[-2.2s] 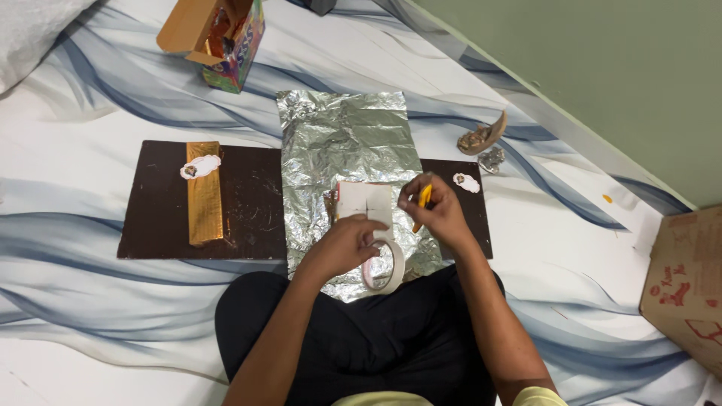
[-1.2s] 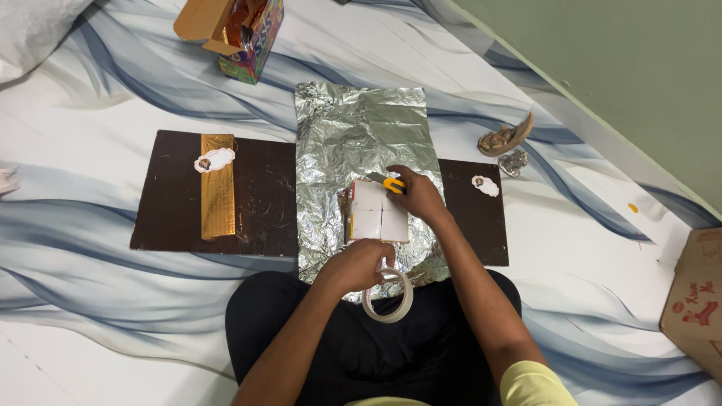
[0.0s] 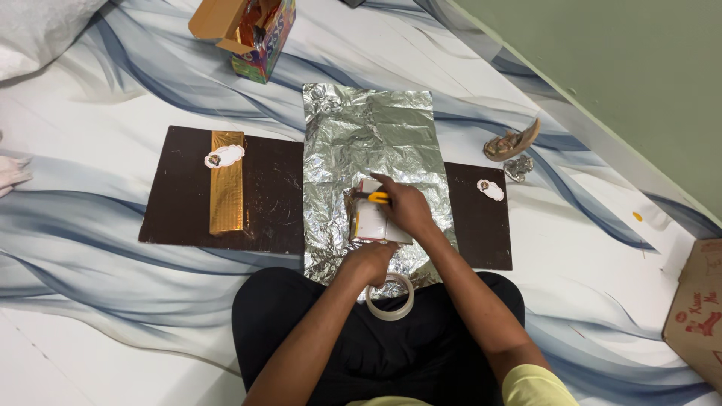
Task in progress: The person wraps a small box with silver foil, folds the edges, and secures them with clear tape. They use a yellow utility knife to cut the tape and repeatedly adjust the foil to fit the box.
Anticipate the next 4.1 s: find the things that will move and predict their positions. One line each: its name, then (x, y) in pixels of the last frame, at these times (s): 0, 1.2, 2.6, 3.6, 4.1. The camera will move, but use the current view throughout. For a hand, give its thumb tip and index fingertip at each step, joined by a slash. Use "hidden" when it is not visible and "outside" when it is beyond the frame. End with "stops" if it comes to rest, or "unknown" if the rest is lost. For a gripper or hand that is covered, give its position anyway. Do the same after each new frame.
roll of clear tape: (389, 297) (396, 266) (482, 229) (493, 232) (493, 232)
yellow utility knife: (377, 197) (487, 197) (557, 213) (499, 236) (499, 236)
left hand: (375, 281)/(393, 245) (391, 257)/(393, 243) (475, 226)/(465, 219) (431, 205)/(429, 200) (367, 294)/(361, 272)
right hand: (381, 205)/(375, 174) (470, 192)/(476, 174) (534, 200)/(536, 201) (507, 212)/(507, 212) (420, 288)/(421, 261)

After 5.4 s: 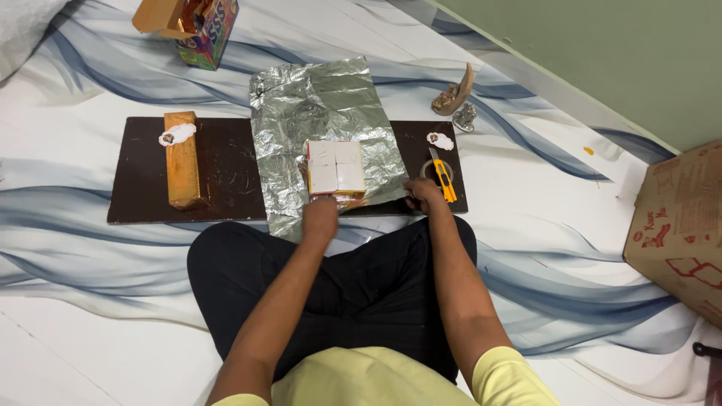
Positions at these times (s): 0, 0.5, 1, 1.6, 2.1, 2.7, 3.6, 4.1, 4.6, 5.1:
left hand: (329, 209)/(333, 208) (318, 186)/(315, 186) (307, 186)/(304, 182) (294, 191)/(293, 185) (295, 183)/(293, 183) (295, 180)/(293, 179) (341, 151)/(335, 160) (340, 143)/(332, 154) (335, 188)/(338, 177) (348, 209)/(354, 186)
right hand: (402, 180)/(406, 186) (363, 207)/(367, 176) (384, 182)/(384, 176) (393, 182)/(389, 176) (393, 176)/(391, 171) (342, 180)/(345, 176) (348, 184)/(342, 176) (339, 191)/(335, 178) (350, 193)/(339, 180) (374, 183)/(373, 173)

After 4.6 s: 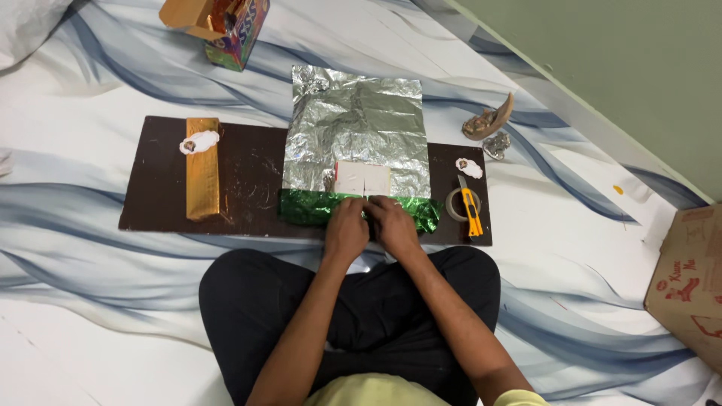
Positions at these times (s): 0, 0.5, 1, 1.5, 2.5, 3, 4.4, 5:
left hand: (363, 211)/(366, 200) (372, 230)/(380, 206) (377, 231)/(384, 202) stops
right hand: (377, 216)/(367, 202) (399, 202)/(399, 192) (397, 189)/(398, 180) (383, 192)/(385, 179) (397, 180)/(398, 181) (401, 178)/(404, 178) (393, 179)/(393, 177) (392, 185)/(392, 183)

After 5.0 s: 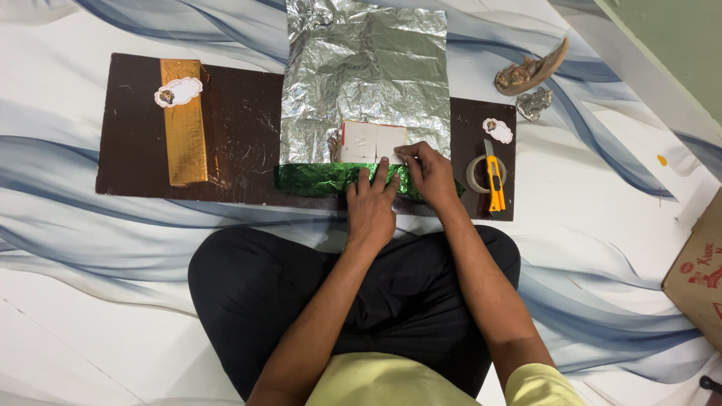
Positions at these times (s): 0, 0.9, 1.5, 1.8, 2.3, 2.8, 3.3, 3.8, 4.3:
left hand: (386, 209)/(396, 176) (383, 203)/(396, 172) (380, 201)/(393, 173) (376, 201)/(392, 169) (377, 198)/(392, 167) (388, 185)/(391, 168) (381, 180)/(375, 158) (382, 178)/(382, 168) (394, 192)/(392, 167)

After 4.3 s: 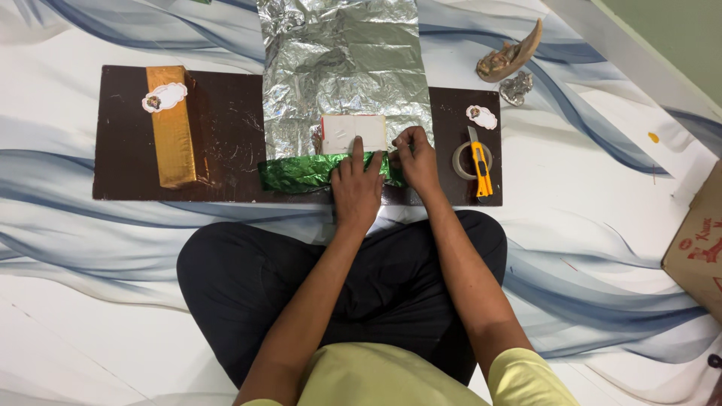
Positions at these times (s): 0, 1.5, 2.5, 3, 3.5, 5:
left hand: (382, 178)/(377, 153) (377, 177)/(377, 157) (378, 180)/(376, 156) (377, 175)/(376, 156) (375, 169)/(367, 142) (374, 174)/(378, 158)
right hand: (398, 140)/(401, 139) (390, 141)/(387, 137) (387, 144)/(385, 140) (384, 150)/(383, 144) (386, 147)/(386, 142) (388, 145)/(385, 141)

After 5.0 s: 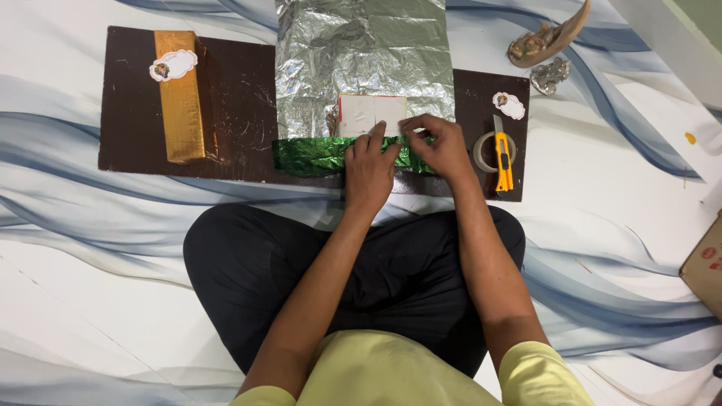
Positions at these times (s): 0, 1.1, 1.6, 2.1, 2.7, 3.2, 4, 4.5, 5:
left hand: (392, 161)/(398, 145) (391, 163)/(398, 145) (390, 163)/(397, 144) (393, 156)/(397, 137) (392, 155)/(391, 135) (387, 148)/(389, 116) (389, 146)/(397, 147) (390, 144)/(386, 132) (390, 142)/(388, 134)
right hand: (410, 132)/(408, 127) (409, 137)/(406, 130) (406, 141)/(405, 136) (408, 140)/(410, 134) (407, 148)/(408, 142) (406, 151)/(407, 146) (408, 140)/(410, 137) (408, 142)/(411, 137) (406, 148)/(407, 143)

